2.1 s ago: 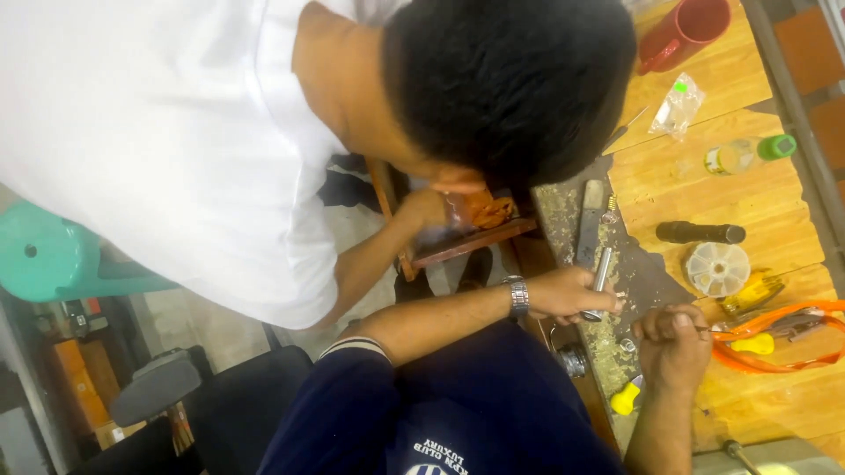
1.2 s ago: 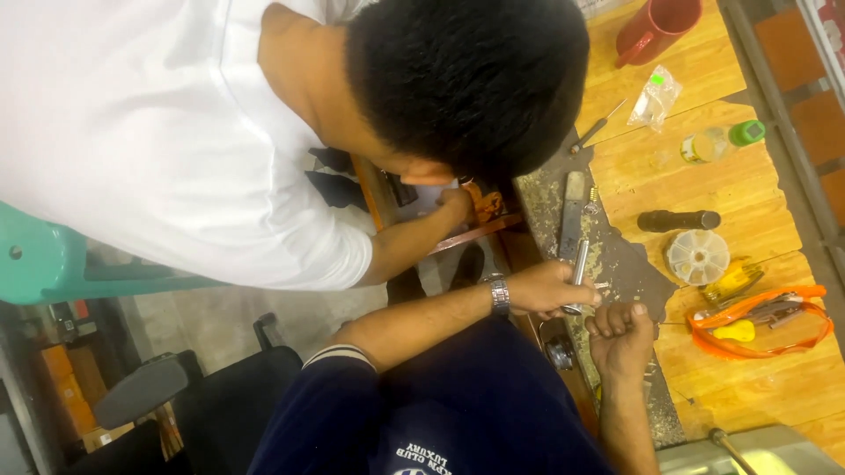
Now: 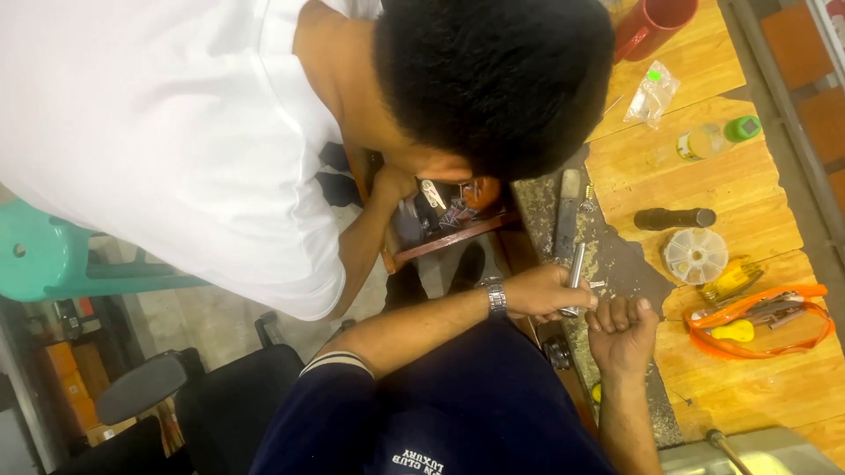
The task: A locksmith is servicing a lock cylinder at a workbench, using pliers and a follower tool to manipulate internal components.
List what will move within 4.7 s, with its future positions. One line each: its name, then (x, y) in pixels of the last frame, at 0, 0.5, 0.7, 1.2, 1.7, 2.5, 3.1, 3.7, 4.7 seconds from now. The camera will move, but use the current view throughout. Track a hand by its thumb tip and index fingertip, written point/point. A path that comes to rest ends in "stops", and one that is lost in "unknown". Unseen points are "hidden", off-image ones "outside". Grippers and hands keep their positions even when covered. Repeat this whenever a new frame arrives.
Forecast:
lock cylinder with silver follower rod: (574, 280) (580, 277) (579, 274) (576, 266) (576, 267) (564, 277) (577, 287) (578, 300) (467, 401)
left hand: (589, 301)/(588, 306) (597, 299)/(595, 305) (597, 295)/(598, 302) (592, 290)/(589, 295) (595, 290)/(591, 305) (586, 299)/(572, 310) (597, 309)/(584, 319) (596, 327)/(590, 334) (475, 433)/(473, 434)
right hand: (643, 302)/(632, 328) (646, 303)/(634, 328) (642, 299)/(630, 325) (637, 284)/(625, 309) (631, 284)/(624, 309) (621, 287)/(618, 313) (628, 294)/(623, 320) (634, 309)/(623, 329) (520, 428)/(507, 451)

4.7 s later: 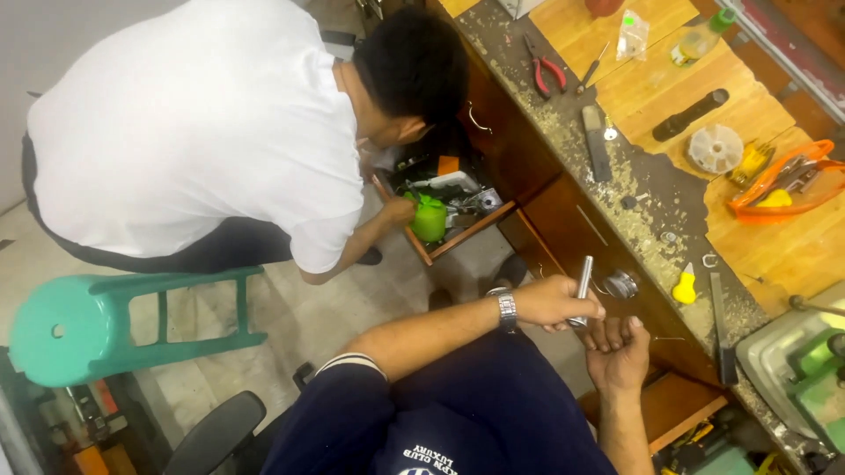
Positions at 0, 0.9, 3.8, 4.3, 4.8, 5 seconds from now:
lock cylinder with silver follower rod: (582, 292) (612, 331) (596, 300) (588, 279) (597, 153) (604, 86)
thin metal pick tool: (661, 339) hidden hidden hidden hidden (564, 298)
left hand: (602, 313)/(597, 321) (627, 356)/(626, 365) (612, 324)/(610, 330) (603, 300)/(602, 306) (613, 171)/(605, 178) (622, 103)/(616, 112)
right hand: (631, 318)/(626, 344) (587, 366)/(587, 378) unknown

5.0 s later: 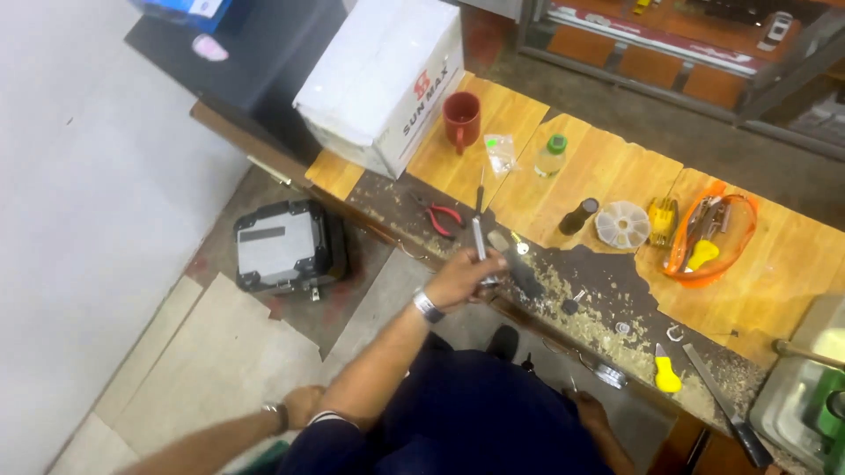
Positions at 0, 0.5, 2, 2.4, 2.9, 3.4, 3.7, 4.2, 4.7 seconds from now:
lock cylinder with silver follower rod: (482, 253) (437, 91) (470, 113) (469, 109) (470, 112) (469, 112) (468, 110) stops
thin metal pick tool: (574, 387) (486, 406) (441, 180) (466, 134) (467, 129) (466, 129) (466, 127) (463, 115) (465, 118)
left hand: (505, 263)/(504, 272) (455, 107)/(439, 114) (478, 124)/(475, 134) (477, 123)/(471, 130) (473, 127)/(473, 134) (473, 126)/(473, 134) (473, 127)/(473, 135) (471, 124)/(465, 130) (473, 122)/(461, 124)
right hand: (566, 391)/(565, 400) (507, 371)/(501, 379) (439, 178)/(446, 182) (464, 141)/(468, 138) (463, 134)/(467, 130) (462, 135)/(466, 132) (467, 130)/(468, 128) (459, 112)/(480, 120) (458, 113)/(473, 126)

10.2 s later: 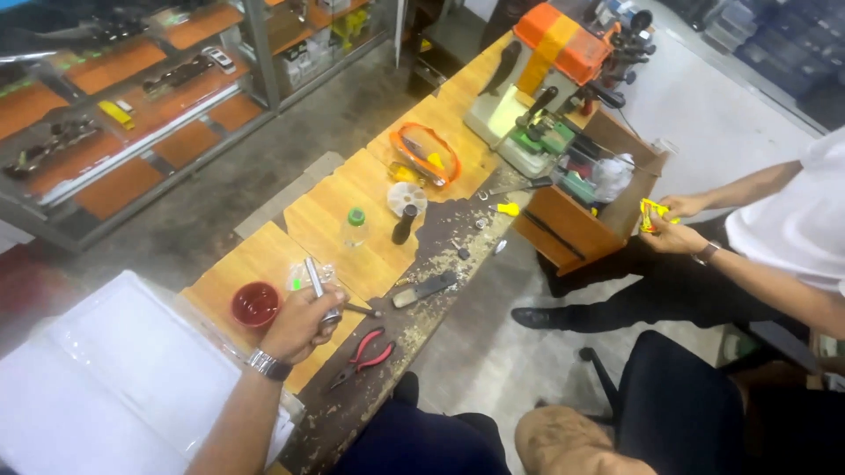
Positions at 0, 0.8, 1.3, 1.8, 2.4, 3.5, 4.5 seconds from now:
left hand: (342, 295)/(345, 298) (339, 297)/(340, 309) (341, 296)/(345, 307) (342, 295)/(347, 298) (339, 290)/(341, 295) (340, 296)/(338, 310) (339, 300)/(340, 315)

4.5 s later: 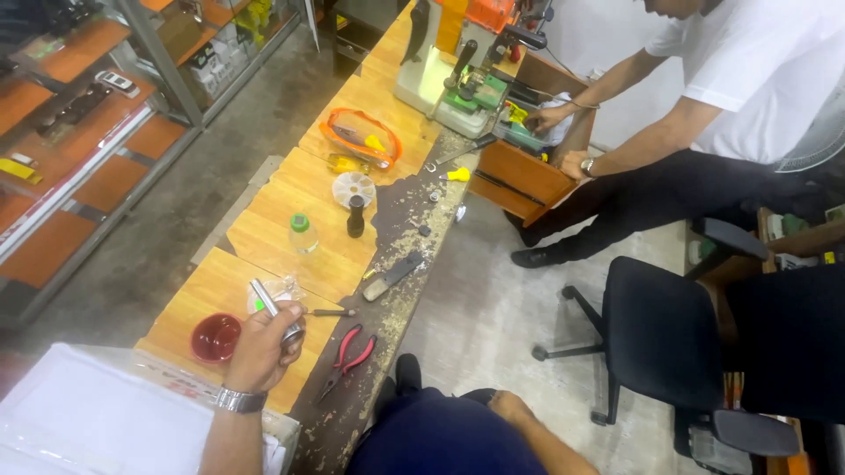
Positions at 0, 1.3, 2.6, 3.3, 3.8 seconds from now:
right hand: (489, 401)/(492, 409) (481, 390)/(481, 397) (482, 396)/(483, 401) (482, 396)/(484, 401) (480, 390)/(481, 393)

